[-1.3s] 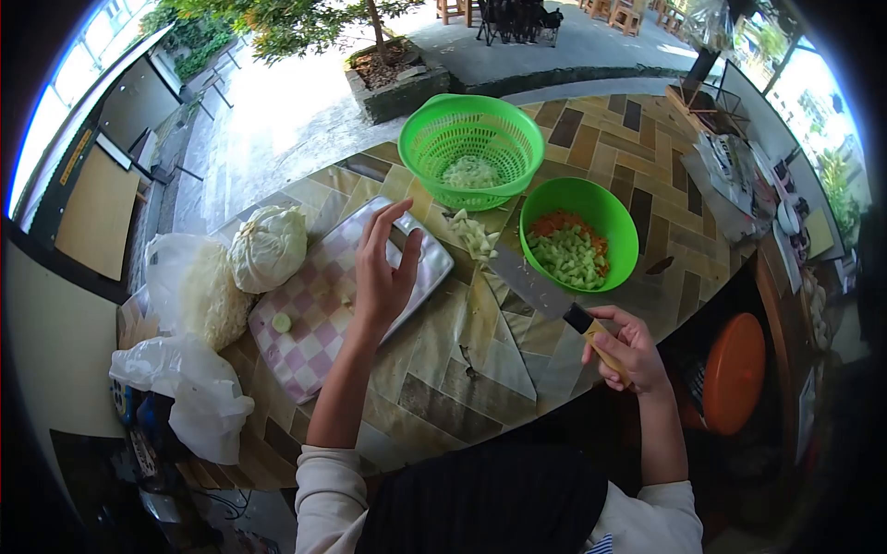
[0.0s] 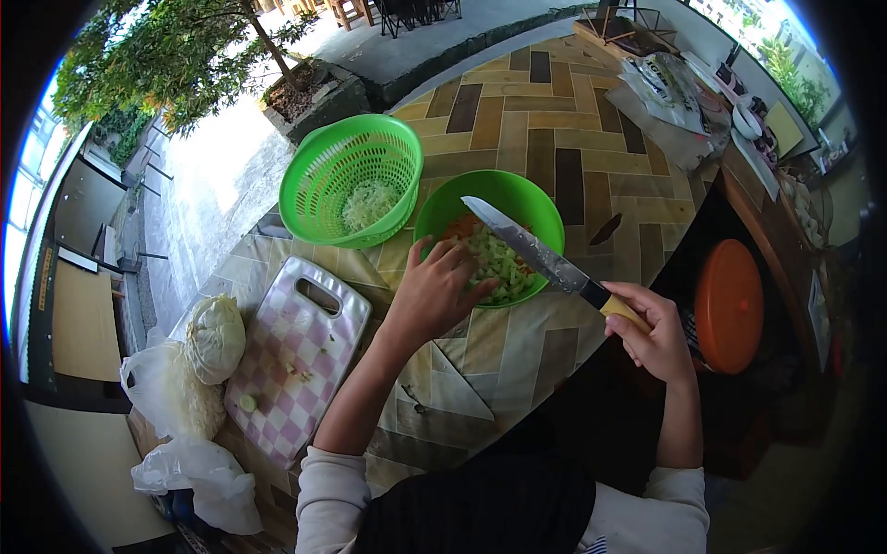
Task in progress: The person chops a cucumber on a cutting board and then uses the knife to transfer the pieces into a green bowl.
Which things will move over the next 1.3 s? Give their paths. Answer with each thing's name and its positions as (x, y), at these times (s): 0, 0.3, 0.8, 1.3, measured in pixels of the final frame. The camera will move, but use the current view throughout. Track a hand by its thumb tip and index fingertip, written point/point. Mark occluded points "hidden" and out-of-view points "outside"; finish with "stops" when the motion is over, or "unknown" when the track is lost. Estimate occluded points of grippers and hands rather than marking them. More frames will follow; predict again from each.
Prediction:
kitchen knife with wooden handle: (559, 270) (509, 279) (343, 377) (344, 392)
left hand: (481, 285)/(480, 259) (412, 299)/(409, 271) (305, 387)/(281, 376) (303, 383)/(291, 380)
right hand: (608, 316)/(602, 282) (575, 328)/(562, 292) (392, 392)/(371, 369) (384, 407)/(366, 384)

